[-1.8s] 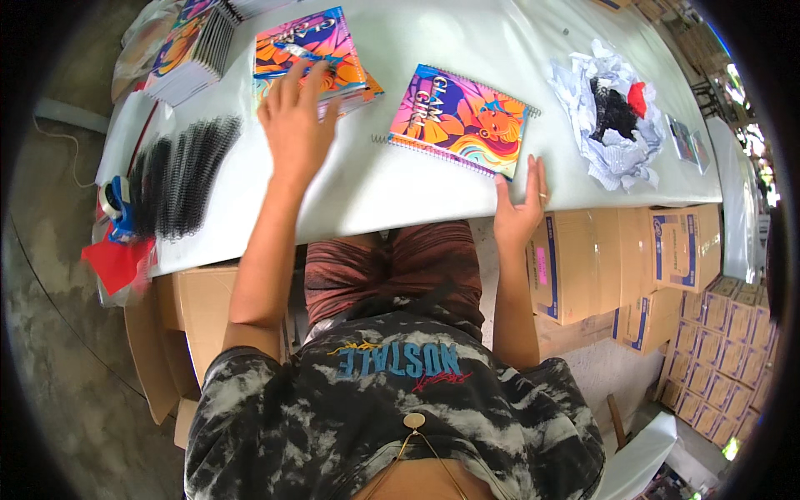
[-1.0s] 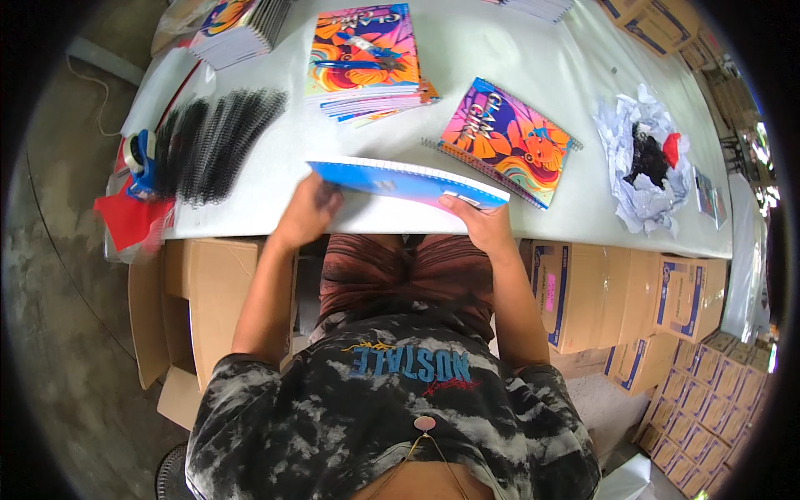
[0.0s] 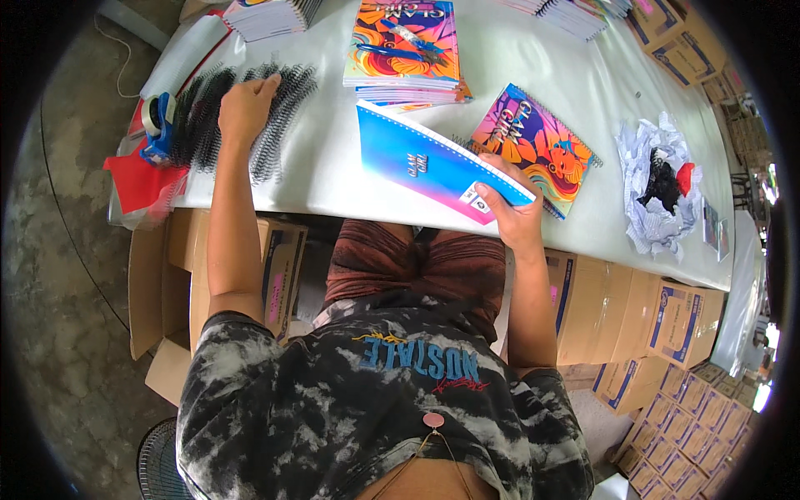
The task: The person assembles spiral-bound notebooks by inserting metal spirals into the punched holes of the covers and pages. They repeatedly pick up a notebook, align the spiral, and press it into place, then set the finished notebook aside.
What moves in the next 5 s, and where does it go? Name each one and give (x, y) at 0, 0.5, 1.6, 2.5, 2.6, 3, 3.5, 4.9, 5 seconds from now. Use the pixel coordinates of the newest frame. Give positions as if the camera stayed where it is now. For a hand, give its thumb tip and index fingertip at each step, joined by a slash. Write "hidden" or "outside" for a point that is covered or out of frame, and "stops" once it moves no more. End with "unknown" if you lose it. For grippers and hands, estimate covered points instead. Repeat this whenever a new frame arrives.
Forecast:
colorful Glam Girl notebook: (435, 165) (435, 165) (423, 183) (407, 219) (422, 228) (407, 217) (430, 215) (468, 241) (467, 216)
black spiral coil: (275, 106) (324, 121) (321, 113) (316, 140) (314, 148) (325, 160) (378, 152) (511, 192) (509, 202)
left hand: (278, 76)/(270, 92) (351, 112)/(350, 123) (384, 230)/(380, 146) (380, 245)/(354, 151) (375, 276)/(388, 216) (391, 257)/(363, 162) (420, 291)/(437, 216) (456, 168)/(462, 157) (459, 178)/(469, 166)
right hand: (479, 188)/(481, 161) (480, 186)/(480, 161) (466, 210)/(458, 186) (433, 237)/(431, 215) (441, 237)/(441, 214) (431, 235)/(429, 212) (454, 219)/(447, 197) (491, 191)/(491, 184) (484, 199)/(495, 187)

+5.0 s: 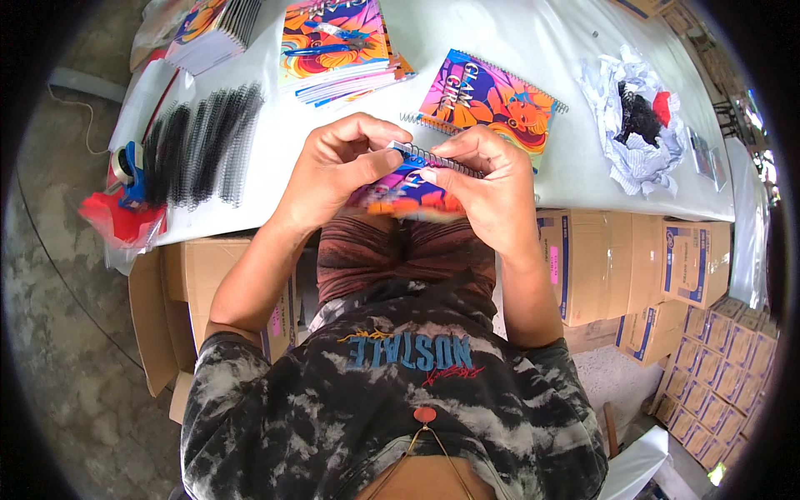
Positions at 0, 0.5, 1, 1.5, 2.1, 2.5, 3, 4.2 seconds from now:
colorful Glam Girl notebook: (410, 190) (539, 59) (496, 110) (503, 101) stops
colorful Glam Girl notebook: hidden hidden hidden hidden (346, 18) (399, 163) (395, 149) (396, 150)
black spiral coil: (456, 165) (497, 98) (478, 145) (480, 127) stops
black spiral coil: hidden hidden hidden hidden hidden hidden (237, 112) (271, 118)
left hand: (393, 154)/(401, 139) (445, 63)/(419, 48) (446, 139)/(430, 87) (369, 77)/(358, 40) (268, 36)/(267, 22) (335, 171)/(336, 148) (239, 116)/(247, 106) (304, 120)/(309, 91)
right hand: (429, 169)/(436, 153) (567, 124)/(589, 122) (510, 169)/(547, 150) (535, 165)/(581, 151) (499, 133)/(530, 99) (452, 174)/(480, 156) (445, 169)/(442, 141) (445, 169)/(433, 144)

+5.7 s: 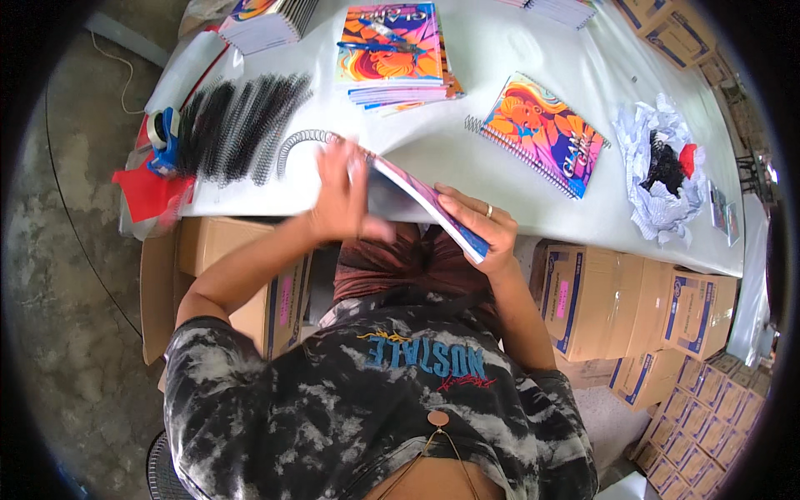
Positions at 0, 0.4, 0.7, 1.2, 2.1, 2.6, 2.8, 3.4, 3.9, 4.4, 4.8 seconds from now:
colorful Glam Girl notebook: (422, 200) (420, 200) (421, 209) (426, 194) (375, 146) (479, 228) (473, 221) (478, 216) (555, 132) (545, 132) (545, 132)
black spiral coil: (304, 136) (323, 132) (348, 157) (356, 131) (384, 138) (520, 188) (501, 177) (524, 209) (572, 108) (565, 103) (565, 103)
left hand: (387, 215)/(341, 136) (391, 236)/(363, 158) (401, 266)/(403, 203) (400, 228)/(399, 160) (465, 262)/(471, 168) (472, 166)/(479, 163) (478, 170)/(485, 168) (478, 188)/(489, 180) (511, 101)/(500, 92) (488, 102)/(483, 86) (368, 46)/(369, 34)
right hand: (442, 227)/(441, 203) (443, 223)/(443, 196) (449, 219)/(437, 200) (438, 212)/(436, 186) (438, 211)/(443, 175) (493, 176)/(495, 166) (504, 174)/(499, 178) (501, 196)/(514, 186) (588, 174)/(590, 167) (580, 172)/(603, 172) (586, 176)/(620, 177)

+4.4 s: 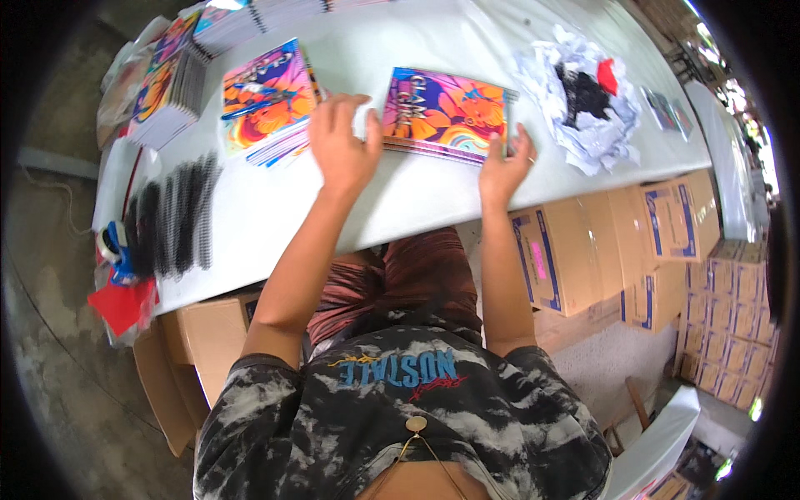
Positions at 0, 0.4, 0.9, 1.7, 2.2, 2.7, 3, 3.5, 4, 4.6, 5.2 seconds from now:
colorful Glam Girl notebook: hidden (256, 78) (344, 197) (334, 190) (332, 190) (331, 201) (329, 208) (322, 234) (327, 247) (319, 248) (309, 232)
black spiral coil: hidden hidden hidden (203, 190) (219, 199) (211, 205) (217, 200) (214, 205) (225, 232) (239, 235) (251, 221)
left hand: (368, 113)/(357, 100) (239, 113)/(236, 100) (296, 213)/(287, 191) (201, 187)/(214, 174) (229, 176)/(242, 200) (242, 198)/(239, 179) (249, 205)/(235, 160) (285, 242)/(213, 201) (266, 245)/(180, 196) (312, 274)/(246, 200) (329, 276)/(249, 207)
right hand: (494, 137)/(517, 126) (496, 140)/(531, 126) (379, 195)/(381, 177) (381, 192)/(371, 166) (380, 195)/(368, 173) (378, 203)/(363, 186) (380, 211)/(356, 194) (356, 246)/(341, 228) (355, 254)/(339, 235) (346, 253)/(328, 232) (343, 232)/(321, 214)

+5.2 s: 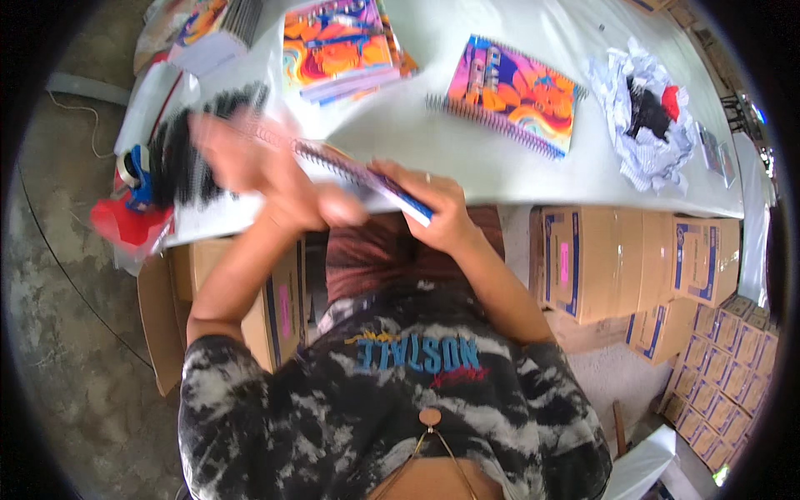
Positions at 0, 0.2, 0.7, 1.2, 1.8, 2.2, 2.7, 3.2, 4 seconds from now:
colorful Glam Girl notebook: (362, 179) (351, 153) (392, 203) (425, 194) (429, 171) (566, 37) (510, 94) stops
colorful Glam Girl notebook: hidden hidden hidden hidden hidden hidden hidden (337, 11) (395, 146)
black spiral coil: (306, 151) (328, 133) (383, 131) (469, 137) (473, 161) (535, 71) (489, 117) stops
left hand: (376, 229)/(306, 137) (402, 251)/(380, 166) (418, 218)/(388, 133) (394, 136)/(401, 119) (406, 146)/(406, 129) (473, 34)/(453, 24) (368, 72)/(363, 45) (251, 39)/(259, 27) (246, 109)/(239, 111)
right hand: (398, 186)/(380, 161) (397, 191)/(380, 158) (380, 194)/(371, 153) (428, 158)/(438, 111) (435, 158)/(450, 148) (612, 111)/(635, 112) (556, 138)/(589, 143) (504, 103)/(530, 79) (443, 164)/(437, 137)

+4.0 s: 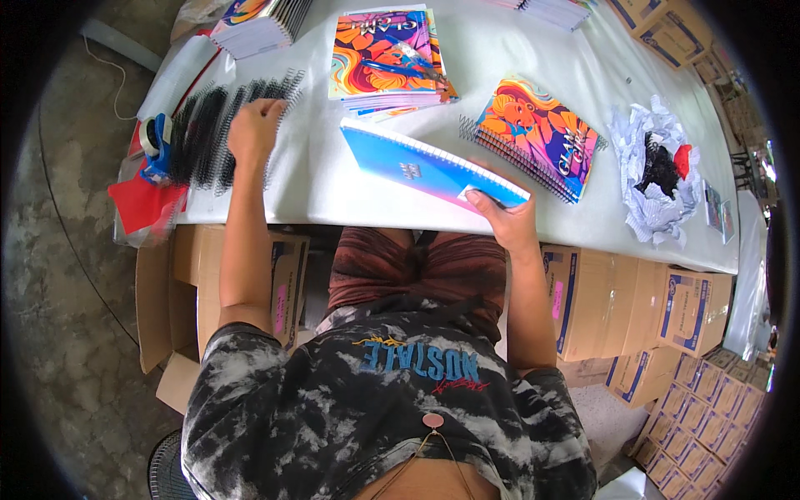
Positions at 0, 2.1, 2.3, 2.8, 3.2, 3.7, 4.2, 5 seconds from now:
colorful Glam Girl notebook: (428, 169) (418, 184) (408, 198) (414, 204) (404, 213) (416, 208) (409, 199) (445, 186)
black spiral coil: (278, 106) (320, 108) (321, 144) (326, 145) (346, 174) (358, 158) (367, 157) (418, 122)
left hand: (281, 102)/(273, 102) (376, 221)/(371, 149) (353, 154)/(268, 80) (396, 239)/(371, 165) (398, 216)/(356, 132) (402, 254)/(379, 161) (423, 256)/(404, 166) (466, 276)/(450, 187)
right hand: (470, 193)/(468, 167) (460, 201)/(452, 178) (443, 220)/(435, 198) (439, 227)/(434, 205) (429, 225)/(425, 203) (433, 216)/(426, 195) (425, 213)/(420, 187) (439, 240)/(457, 167)

